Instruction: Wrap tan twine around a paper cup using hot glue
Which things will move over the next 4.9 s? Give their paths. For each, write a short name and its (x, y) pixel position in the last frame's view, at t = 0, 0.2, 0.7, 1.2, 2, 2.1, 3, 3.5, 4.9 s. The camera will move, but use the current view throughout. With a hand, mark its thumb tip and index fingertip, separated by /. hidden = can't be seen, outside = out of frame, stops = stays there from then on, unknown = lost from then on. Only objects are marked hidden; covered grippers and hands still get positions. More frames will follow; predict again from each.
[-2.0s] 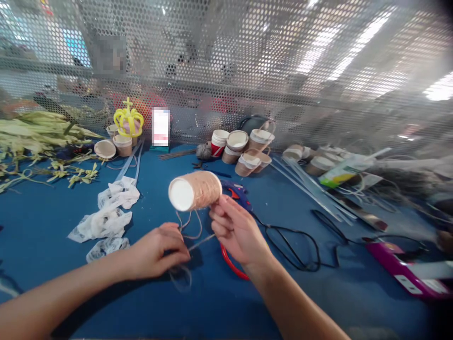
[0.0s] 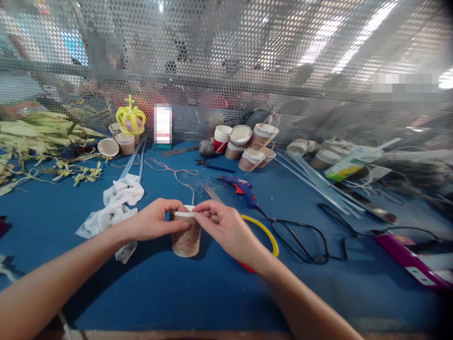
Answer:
twine-wrapped paper cup: (185, 233) (185, 234) (182, 209) (178, 212) (178, 210) (178, 209) (182, 215) stops
blue hot glue gun: (241, 187) (241, 187) (241, 187) (240, 185) (240, 196) (227, 212) (221, 228) (223, 225) (226, 221)
left hand: (188, 224)/(185, 225) (189, 223)/(189, 224) (181, 205)/(174, 212) (174, 210)/(169, 216) (173, 207)/(169, 213) (173, 206)/(169, 213) (175, 210)/(171, 217) stops
right hand: (196, 214)/(192, 214) (195, 216)/(192, 218) (202, 221)/(198, 225) (243, 186)/(242, 191) (223, 205)/(226, 213) (214, 218)/(215, 222) (212, 231)/(216, 237) (213, 230)/(212, 235) (215, 225)/(216, 229)

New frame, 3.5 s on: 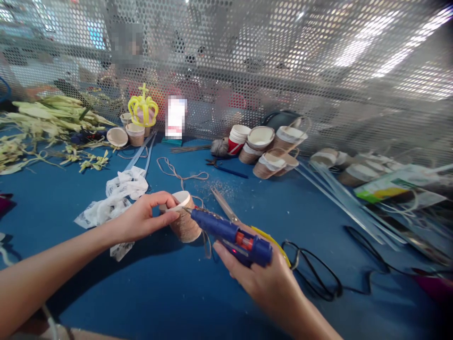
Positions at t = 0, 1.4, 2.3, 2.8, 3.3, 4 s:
blue hot glue gun: (232, 238) (236, 234) (238, 229) (234, 236) (235, 235) (237, 233)
right hand: (219, 241)/(217, 247) (222, 236)/(222, 240) (221, 232)/(221, 233) (221, 244)/(218, 245) unknown

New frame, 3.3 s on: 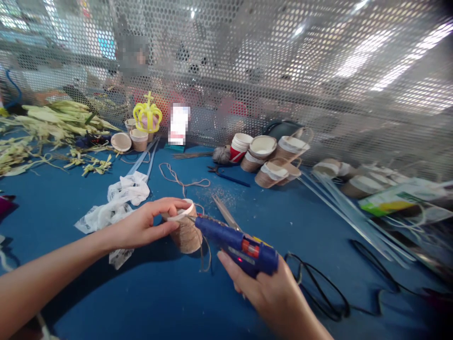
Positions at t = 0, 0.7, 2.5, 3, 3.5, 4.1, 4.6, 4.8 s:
blue hot glue gun: (237, 247) (240, 245) (235, 251) (240, 236) (233, 255) (240, 236) (247, 220) (258, 201)

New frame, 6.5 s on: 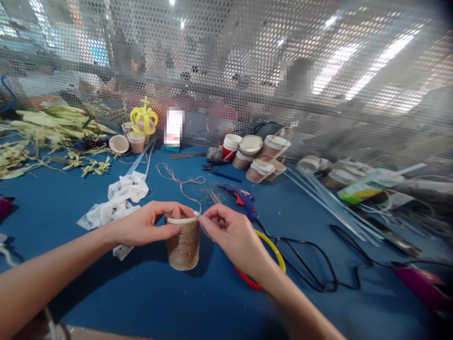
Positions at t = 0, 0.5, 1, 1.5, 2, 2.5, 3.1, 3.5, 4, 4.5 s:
twine-wrapped paper cup: (183, 242) (183, 250) (184, 260) (185, 260) (184, 255) (185, 252) (183, 209) (183, 212) (184, 213) (189, 219)
blue hot glue gun: (242, 197) (242, 197) (242, 197) (242, 197) (242, 197) (242, 197) (242, 197) (244, 195) (248, 175) (234, 222)
left hand: (182, 227)/(171, 233) (182, 230)/(169, 233) (181, 241)/(172, 238) (182, 233)/(171, 236) (186, 243)/(185, 244) (187, 244)/(187, 241) (181, 210)/(175, 220) (179, 213)/(176, 220) stops
right hand: (201, 217)/(205, 225) (203, 220)/(209, 229) (205, 227)/(214, 233) (206, 227)/(216, 234) (198, 230)/(205, 238) (197, 232)/(205, 238) (192, 260)/(187, 247) (246, 199)/(249, 203) (248, 193)/(250, 185) (220, 235)/(218, 236)

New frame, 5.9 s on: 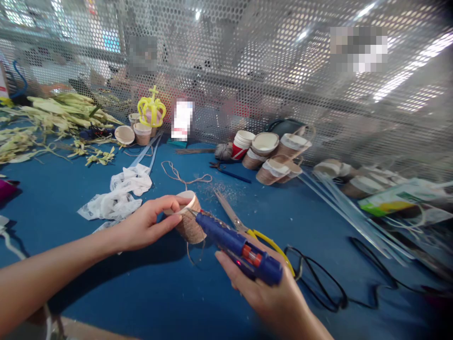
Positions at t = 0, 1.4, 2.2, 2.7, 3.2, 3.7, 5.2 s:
right hand: (218, 251)/(227, 261) (221, 249)/(228, 263) (225, 244)/(231, 259) (222, 251)/(222, 262) (224, 248)/(224, 260) stops

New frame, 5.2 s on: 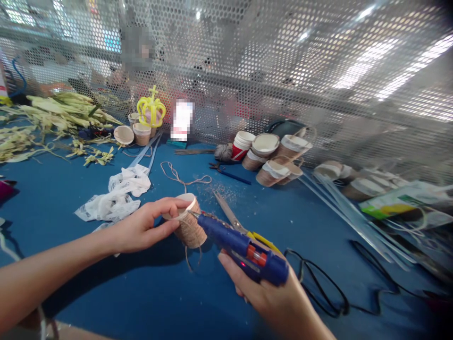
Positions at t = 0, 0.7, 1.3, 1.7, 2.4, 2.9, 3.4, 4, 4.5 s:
twine-wrapped paper cup: (190, 222) (189, 223) (191, 223) (191, 223) (189, 223) (191, 223) (188, 228) (179, 219) (179, 223)
blue hot glue gun: (243, 250) (241, 253) (244, 238) (246, 242) (237, 256) (245, 242) (253, 215) (250, 189) (246, 202)
left hand: (178, 221)/(170, 229) (178, 221)/(171, 229) (177, 221)/(171, 230) (177, 221)/(171, 229) (178, 220)/(173, 228) (178, 219)/(172, 228) (176, 218)/(172, 226) (170, 210)/(165, 218) (171, 212)/(168, 221)
right hand: (224, 250)/(225, 261) (222, 255)/(222, 264) (223, 241)/(224, 240) (221, 246)/(221, 245) (218, 262)/(220, 272) (223, 245)/(225, 246) (233, 221)/(234, 224) (245, 195)/(245, 194) (203, 223)/(207, 217)

